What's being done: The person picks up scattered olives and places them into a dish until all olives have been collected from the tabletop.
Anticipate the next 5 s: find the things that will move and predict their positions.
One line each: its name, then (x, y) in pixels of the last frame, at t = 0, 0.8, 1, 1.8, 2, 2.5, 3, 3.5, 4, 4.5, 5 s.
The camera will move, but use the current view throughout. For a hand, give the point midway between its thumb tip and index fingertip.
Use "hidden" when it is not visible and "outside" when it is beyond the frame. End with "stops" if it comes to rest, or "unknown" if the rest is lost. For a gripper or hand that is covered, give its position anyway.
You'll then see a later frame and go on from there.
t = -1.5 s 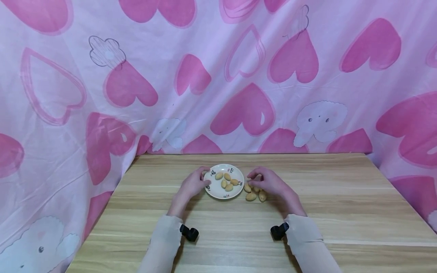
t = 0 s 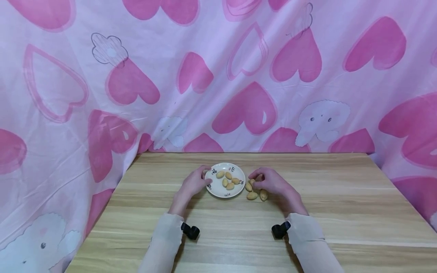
yellow-tan olive: (252, 181) (247, 179) (244, 178) (230, 177) (225, 178) (219, 180) stops
right hand: (252, 183) (247, 180) (243, 180) (229, 178) (224, 179) (219, 182) (218, 184) (227, 182) (238, 181) (248, 181) (255, 182)

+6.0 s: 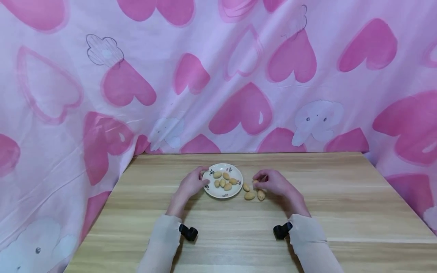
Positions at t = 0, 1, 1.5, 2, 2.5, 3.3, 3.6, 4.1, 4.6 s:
yellow-tan olive: (255, 184) (245, 175) (239, 173) (235, 173) (232, 175) stops
right hand: (255, 184) (245, 177) (238, 175) (234, 175) (233, 176) (240, 179) (242, 180) (245, 182) (245, 185)

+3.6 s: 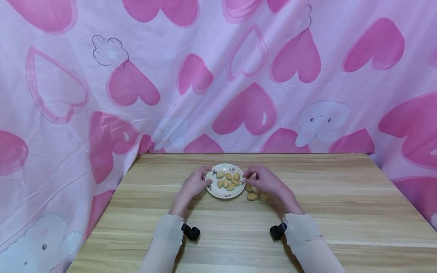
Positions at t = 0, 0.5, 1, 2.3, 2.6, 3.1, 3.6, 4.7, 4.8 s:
yellow-tan olive: (249, 188) (249, 188) (248, 187) (243, 184) (240, 186) (236, 188) stops
right hand: (245, 181) (247, 182) (248, 186) (243, 185) (239, 187) (238, 188) (246, 188) (252, 196) (251, 195)

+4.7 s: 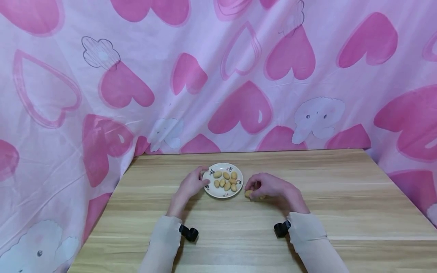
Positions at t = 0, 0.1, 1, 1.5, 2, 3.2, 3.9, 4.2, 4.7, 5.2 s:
yellow-tan olive: (249, 193) (248, 193) (233, 186) (223, 190) stops
yellow-tan olive: (262, 197) (262, 197) (262, 197) (262, 197) (262, 197) (262, 197) (262, 197) (260, 192) (253, 187) (245, 181)
right hand: (249, 195) (249, 194) (232, 187) (222, 192) (223, 192) (249, 190) (257, 193) (259, 196) (252, 192) (245, 184)

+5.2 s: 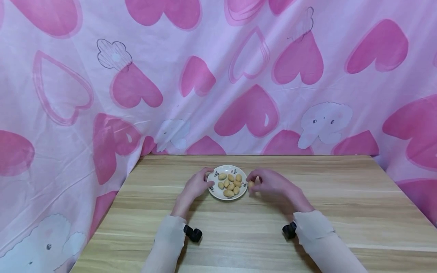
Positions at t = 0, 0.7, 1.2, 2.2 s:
yellow-tan olive: (251, 184) (245, 177) (242, 173) (231, 171)
right hand: (250, 187) (244, 179) (241, 173) (230, 171)

